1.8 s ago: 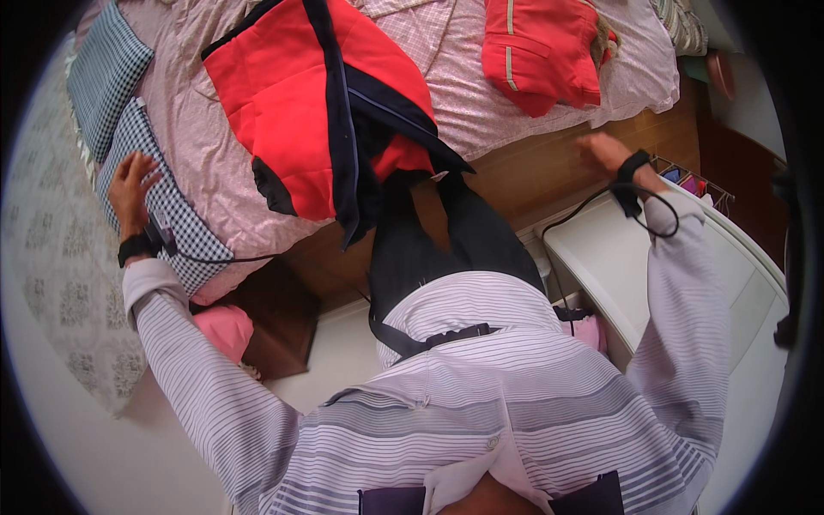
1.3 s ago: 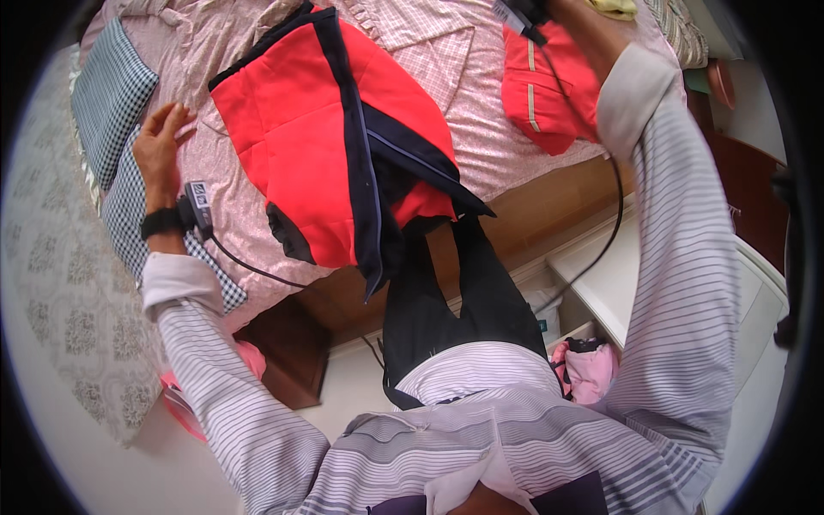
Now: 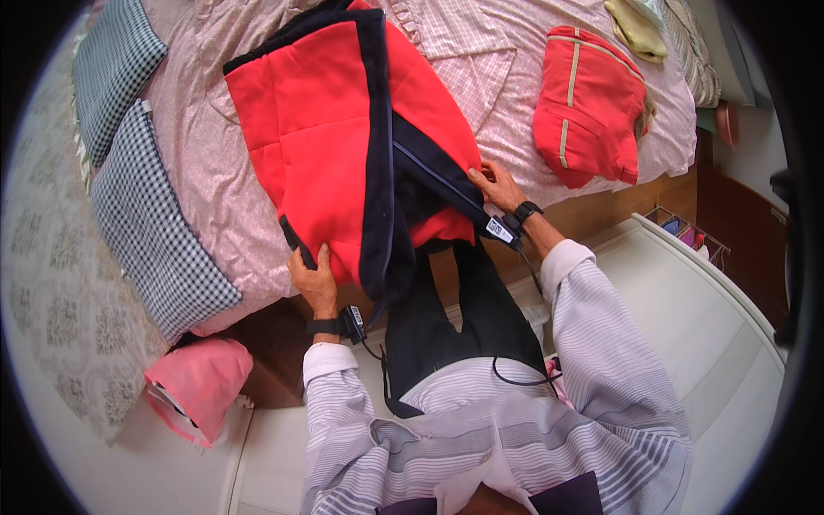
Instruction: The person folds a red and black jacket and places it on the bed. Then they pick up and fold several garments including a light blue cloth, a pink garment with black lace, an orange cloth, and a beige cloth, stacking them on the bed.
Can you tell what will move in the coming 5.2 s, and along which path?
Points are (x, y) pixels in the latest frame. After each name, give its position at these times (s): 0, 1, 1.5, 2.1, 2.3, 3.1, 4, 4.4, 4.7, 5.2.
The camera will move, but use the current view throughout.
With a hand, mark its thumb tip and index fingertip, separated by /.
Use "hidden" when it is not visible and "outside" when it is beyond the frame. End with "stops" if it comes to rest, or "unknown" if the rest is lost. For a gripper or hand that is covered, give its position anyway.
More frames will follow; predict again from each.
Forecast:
red and black jacket: (358, 148) (338, 144) (346, 141) (342, 135) (330, 128) (341, 127) (334, 125) (341, 134) (339, 138) (345, 138)
left hand: (327, 247)/(303, 246) (330, 262)/(308, 262) (316, 126)/(282, 103) (288, 111)/(283, 107) (223, 117)/(220, 116) (288, 72)/(273, 52) (271, 174)/(252, 161) (402, 238)/(396, 197) (409, 217)/(409, 189) (446, 217)/(456, 194)
right hand: (469, 170)/(474, 168) (327, 67)/(344, 59) (371, 140)/(362, 107) (388, 86)/(380, 78) (416, 55)/(410, 45) (338, 75)/(342, 41) (417, 80)/(421, 44) (466, 191)/(462, 160) (429, 209)/(419, 184) (470, 183)/(471, 170)

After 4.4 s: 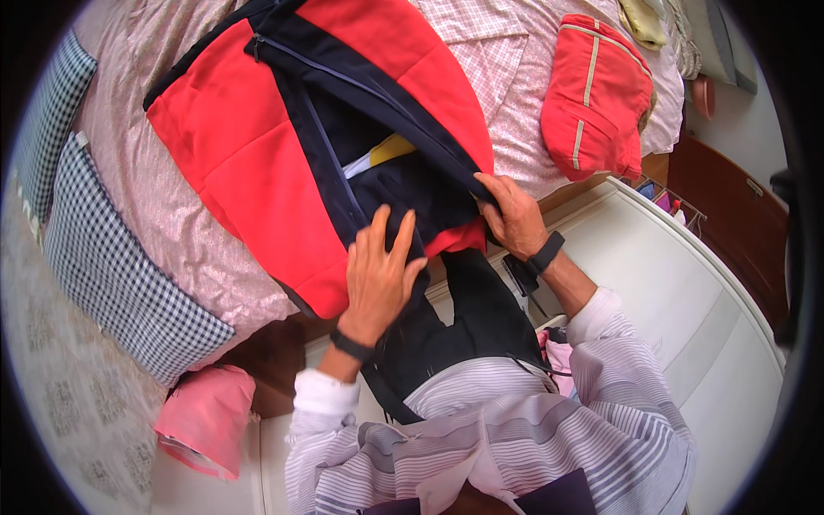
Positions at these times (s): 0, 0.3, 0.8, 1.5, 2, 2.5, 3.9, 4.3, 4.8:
red and black jacket: (328, 142) (324, 146) (338, 150) (341, 149) (340, 157) (335, 166) (314, 135) (313, 130) (324, 147)
left hand: (418, 262)/(410, 221) (413, 227)/(411, 197) (457, 228)/(467, 203) (412, 239)/(413, 223) (404, 238)/(404, 225) (416, 234)/(418, 220) (244, 81)/(204, 57) (232, 57)/(221, 45) (241, 39)/(213, 18)
right hand: (483, 205)/(480, 172) (449, 232)/(440, 209) (496, 203)/(496, 190) (424, 258)/(429, 252) (416, 276)/(420, 269) (431, 241)/(427, 229) (365, 189)/(349, 157) (343, 147)/(338, 137) (333, 150)/(332, 135)

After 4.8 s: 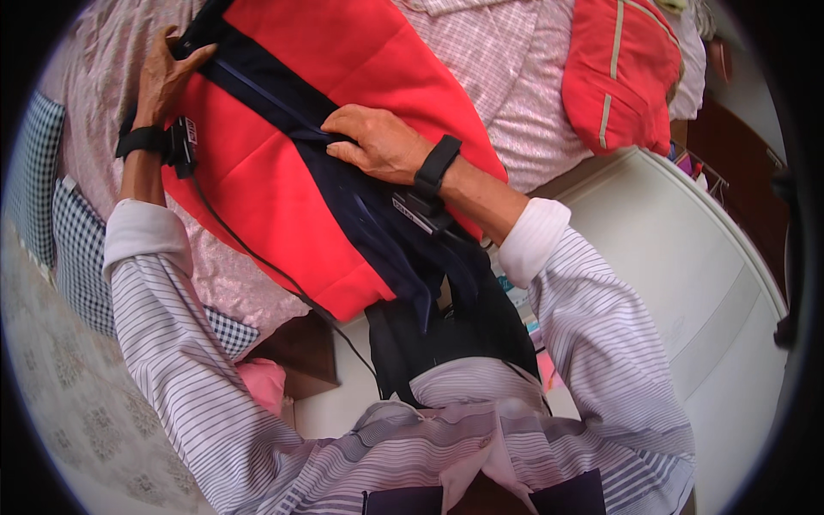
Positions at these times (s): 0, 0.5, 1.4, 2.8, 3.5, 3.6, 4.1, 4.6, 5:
red and black jacket: (322, 142) (344, 160) (333, 161) (319, 139) (318, 143) (332, 164) (357, 204) (385, 226) (371, 218)
left hand: (209, 42)/(175, 27) (202, 44)/(174, 37) (206, 41)/(177, 38) (164, 45)/(147, 39) (181, 91)/(159, 63) (250, 180)/(228, 146) (369, 294)/(380, 281) (367, 300)/(383, 283) (405, 295)/(413, 286)
right hand: (330, 150)/(327, 132) (461, 232)/(504, 193) (426, 248)/(432, 219) (357, 141)/(357, 125) (297, 140)/(297, 138) (298, 142)/(296, 140) (333, 183)/(325, 174) (441, 254)/(454, 230) (409, 243)/(413, 221)

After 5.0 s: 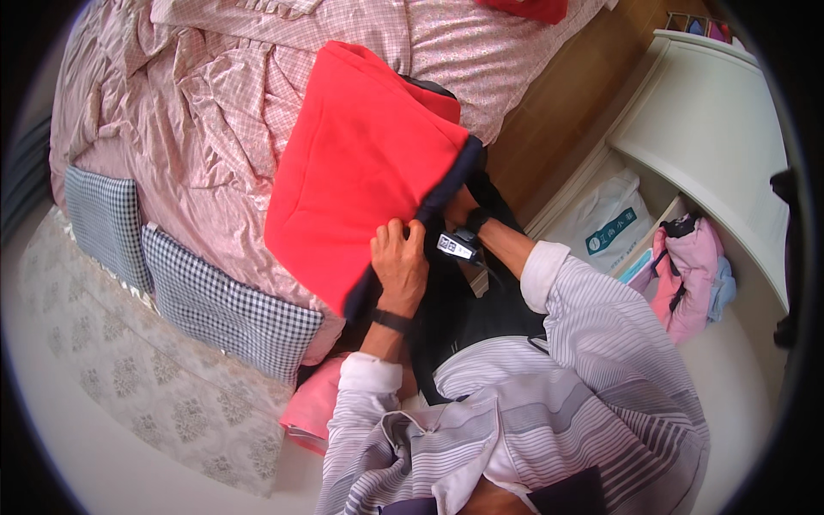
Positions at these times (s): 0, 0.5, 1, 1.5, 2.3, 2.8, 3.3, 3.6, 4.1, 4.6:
red and black jacket: (364, 178) (364, 176) (366, 163) (367, 164) (354, 138) outside outside hidden outside outside
left hand: (411, 237)/(414, 225) (433, 223)/(424, 213) (364, 247)/(316, 269) (361, 252)/(348, 243) (297, 257)/(274, 228) (470, 61)/(413, 42) (570, 11)/outside outside (564, 3)/(531, 12) (574, 6)/(545, 14)
right hand: (426, 195)/(422, 173) (431, 159)/(433, 95) (420, 135)/(419, 78) (422, 128)/(416, 81) (481, 97)/(472, 58) (656, 12)/outside unknown

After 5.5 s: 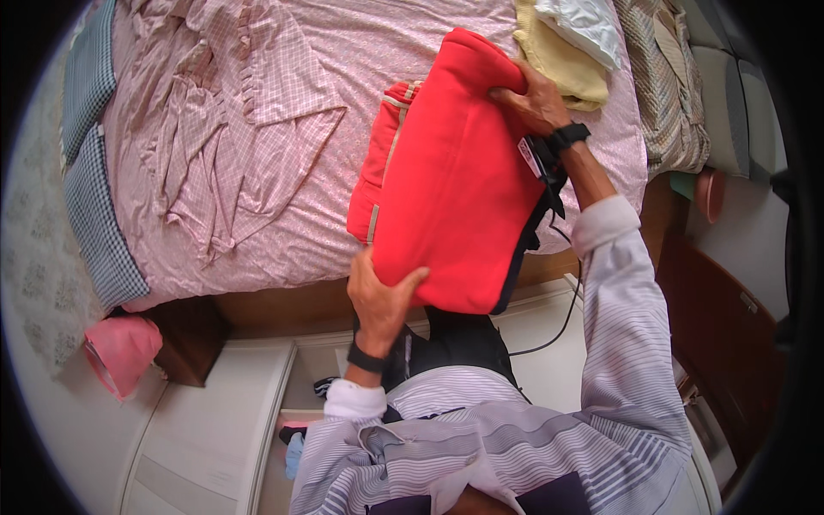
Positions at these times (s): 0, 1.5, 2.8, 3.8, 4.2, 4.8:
red and black jacket: (457, 180) (435, 176) (387, 152) (379, 156) (276, 130) (251, 91)
red fur-lined coat with beige stripes: (379, 161) (379, 161) (500, 150) (517, 155) (402, 140) (294, 176)
left hand: (421, 271)/(380, 249) (456, 242)/(441, 191) (415, 192)/(390, 151) (374, 186)/(354, 145) (330, 194)/(336, 170) (264, 249)/(253, 235)
right hand: (491, 91)/(501, 65) (425, 134)/(421, 93) (470, 193)/(479, 177) (456, 197)/(454, 181) (391, 244)/(408, 168) (290, 242)/(268, 207)

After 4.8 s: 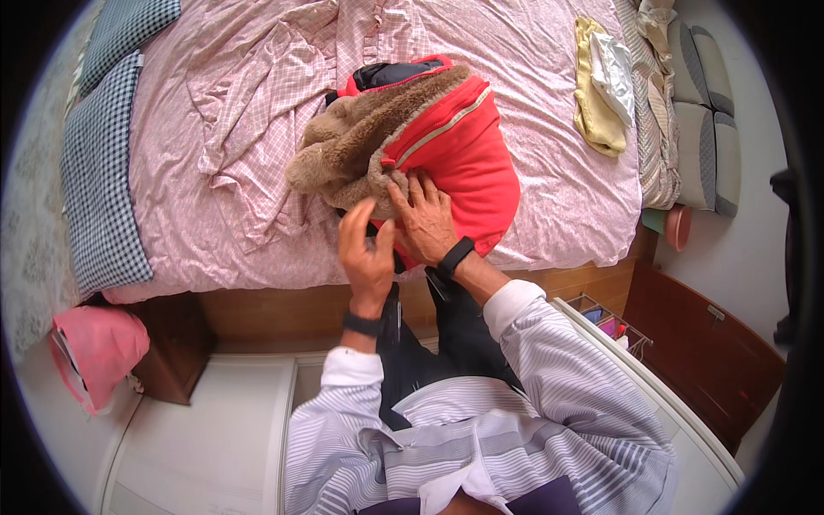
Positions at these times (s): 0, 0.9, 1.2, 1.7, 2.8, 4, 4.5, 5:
red fur-lined coat with beige stripes: (425, 161) (417, 157) (409, 156) (404, 157) (393, 177) stops
light blue cloth: hidden hidden hidden hidden hidden (465, 496) (468, 487) outside
left hand: (390, 225)/(377, 209) (339, 119)/(369, 105) (351, 133)/(368, 107) (411, 164)/(391, 112) (436, 313)/(402, 299) (401, 454)/(404, 460) (467, 472)/(482, 473) (485, 514)/(487, 512)
right hand: (394, 228)/(391, 184) (410, 233)/(408, 200) (402, 226)/(399, 195) (454, 191)/(451, 146) (449, 202)/(436, 171) (404, 280)/(394, 267) (352, 290)/(350, 281) (373, 285)/(372, 279)

